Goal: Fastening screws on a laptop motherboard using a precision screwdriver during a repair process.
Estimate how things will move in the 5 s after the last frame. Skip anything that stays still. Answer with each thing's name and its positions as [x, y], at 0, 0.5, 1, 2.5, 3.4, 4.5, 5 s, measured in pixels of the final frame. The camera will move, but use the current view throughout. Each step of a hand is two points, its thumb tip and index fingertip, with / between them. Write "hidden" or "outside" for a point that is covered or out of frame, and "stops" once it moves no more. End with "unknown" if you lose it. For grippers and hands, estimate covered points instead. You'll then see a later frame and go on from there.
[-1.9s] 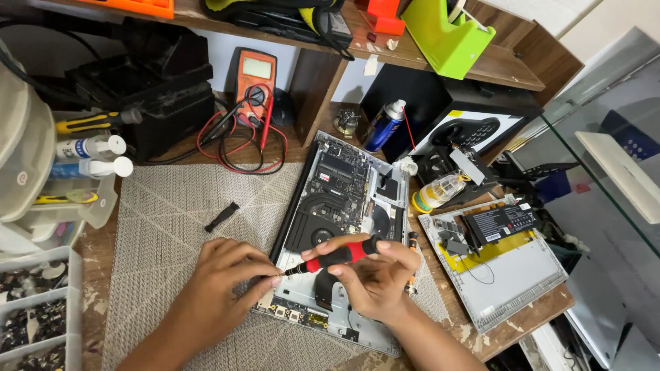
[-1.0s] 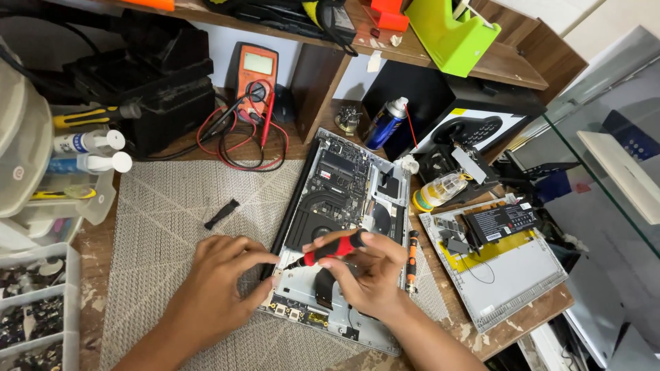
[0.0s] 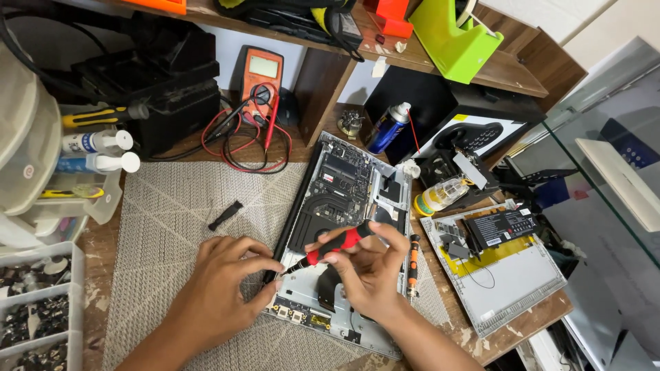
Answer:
red and black screwdriver: [330, 246] [335, 244] [335, 248] [324, 253] [323, 254] [318, 254] [313, 252]
right hand: [330, 258]/[367, 229] [337, 253]/[373, 224] [336, 259]/[369, 236] [328, 264]/[350, 243] [324, 264]/[348, 246] [313, 266]/[340, 243] [307, 266]/[329, 238]

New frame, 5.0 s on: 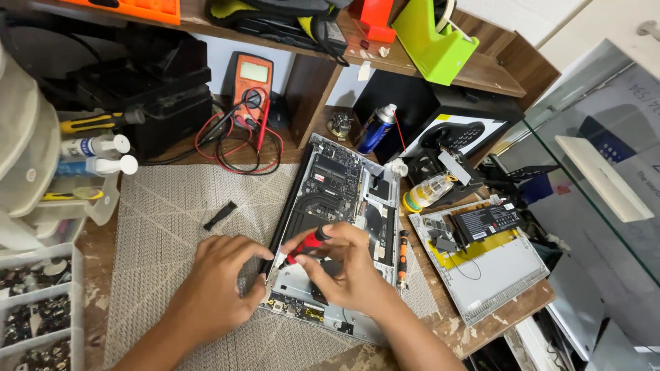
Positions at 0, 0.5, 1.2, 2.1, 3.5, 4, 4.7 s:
red and black screwdriver: [305, 245] [307, 249] [302, 241] [298, 247] [298, 244] [312, 235] [326, 218]
left hand: [263, 281]/[272, 260] [264, 280]/[271, 260] [263, 280]/[272, 260] [263, 281]/[269, 259] [272, 284]/[273, 266] [271, 285]/[272, 263] [285, 290]/[274, 270]
right hand: [300, 260]/[319, 231] [285, 269]/[321, 245] [283, 264]/[315, 220] [286, 265]/[309, 236] [286, 265]/[313, 228] [300, 246]/[335, 217] [325, 218]/[355, 179]

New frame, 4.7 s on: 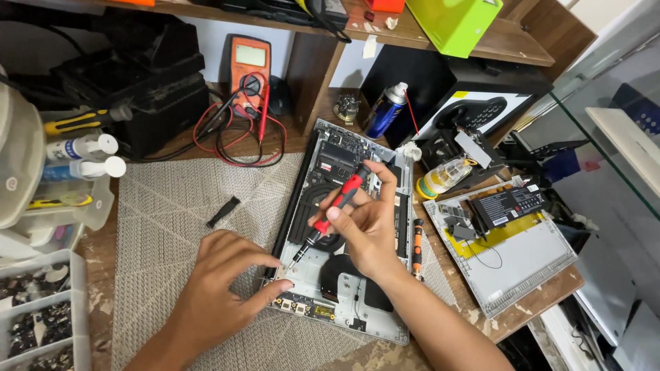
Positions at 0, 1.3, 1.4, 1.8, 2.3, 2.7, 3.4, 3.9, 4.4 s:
red and black screwdriver: [332, 212] [258, 206] [251, 206] [256, 214] [264, 206] stops
orange and black screwdriver: [418, 249] [418, 249] [418, 249] [418, 249] [379, 216] [302, 207] [307, 215] [309, 214] [303, 232]
left hand: [290, 290]/[278, 270] [229, 243]/[229, 242] [224, 238]/[219, 236] [235, 244]/[226, 228] [267, 261]/[261, 248] [278, 272]/[267, 260] [278, 267]/[269, 260] [281, 269]/[274, 259] [272, 268]/[275, 247]
right hand: [330, 213]/[362, 170] [419, 242]/[422, 227] [422, 249]/[418, 220] [412, 249]/[420, 213] [381, 214]/[393, 161] [314, 212]/[322, 152] [315, 218]/[325, 170] [312, 224]/[339, 170] [299, 248]/[314, 213]

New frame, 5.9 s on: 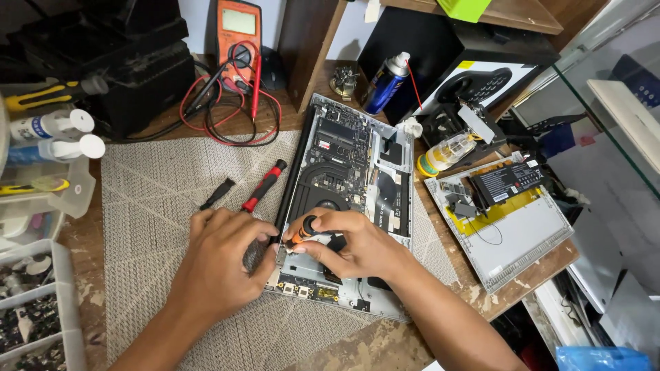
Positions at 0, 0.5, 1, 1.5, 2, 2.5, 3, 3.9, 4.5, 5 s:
left hand: [274, 253]/[276, 235] [276, 250]/[284, 233] [277, 249]/[284, 233] [280, 251]/[284, 234] [275, 250]/[275, 241] [273, 244]/[278, 238] [269, 244]/[271, 241] [265, 236]/[270, 223] [267, 236]/[271, 229] [266, 237]/[272, 229]
right hand: [303, 251]/[313, 226] [298, 245]/[314, 219] [300, 246]/[313, 216] [293, 252]/[314, 224] [301, 252]/[315, 224] [284, 259]/[306, 228] [283, 253]/[307, 223] [293, 248]/[304, 235] [295, 253]/[309, 221] [283, 252]/[305, 220]

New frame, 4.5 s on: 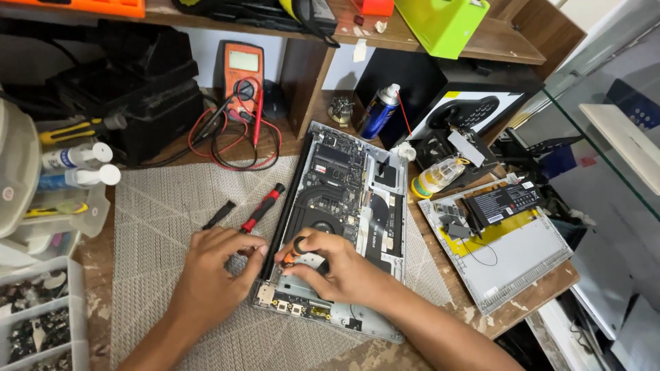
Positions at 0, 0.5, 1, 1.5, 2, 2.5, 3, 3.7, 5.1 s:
orange and black screwdriver: [292, 254] [287, 256] [307, 245] [305, 242] [302, 245] [301, 248] [301, 245] [287, 260] [280, 256]
right hand: [287, 273]/[297, 243] [275, 272]/[293, 242] [296, 258]/[329, 237] [295, 259]/[319, 216] [293, 262]/[316, 221] [291, 265]/[316, 227] [291, 264]/[315, 223] [280, 275]/[298, 249] [277, 271]/[284, 239]

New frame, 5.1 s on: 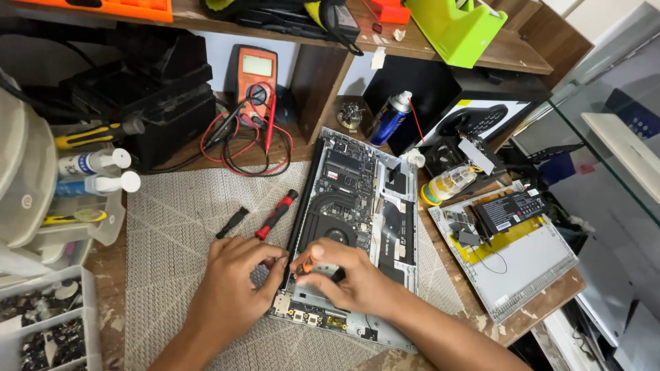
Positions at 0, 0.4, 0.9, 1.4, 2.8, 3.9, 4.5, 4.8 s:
orange and black screwdriver: [304, 267] [308, 263] [328, 254] [382, 203] [357, 219] [345, 237] [346, 246] [347, 248]
left hand: [284, 266]/[286, 260] [282, 266]/[286, 261] [281, 268]/[286, 261] [298, 282]/[292, 283] [297, 282]/[297, 269] [304, 288]/[299, 281] stops
right hand: [298, 282]/[312, 250] [299, 283]/[317, 248] [315, 267]/[340, 231] [361, 219]/[407, 179] [348, 237]/[381, 181] [335, 256]/[370, 198] [331, 268]/[373, 219] [332, 268]/[374, 222]

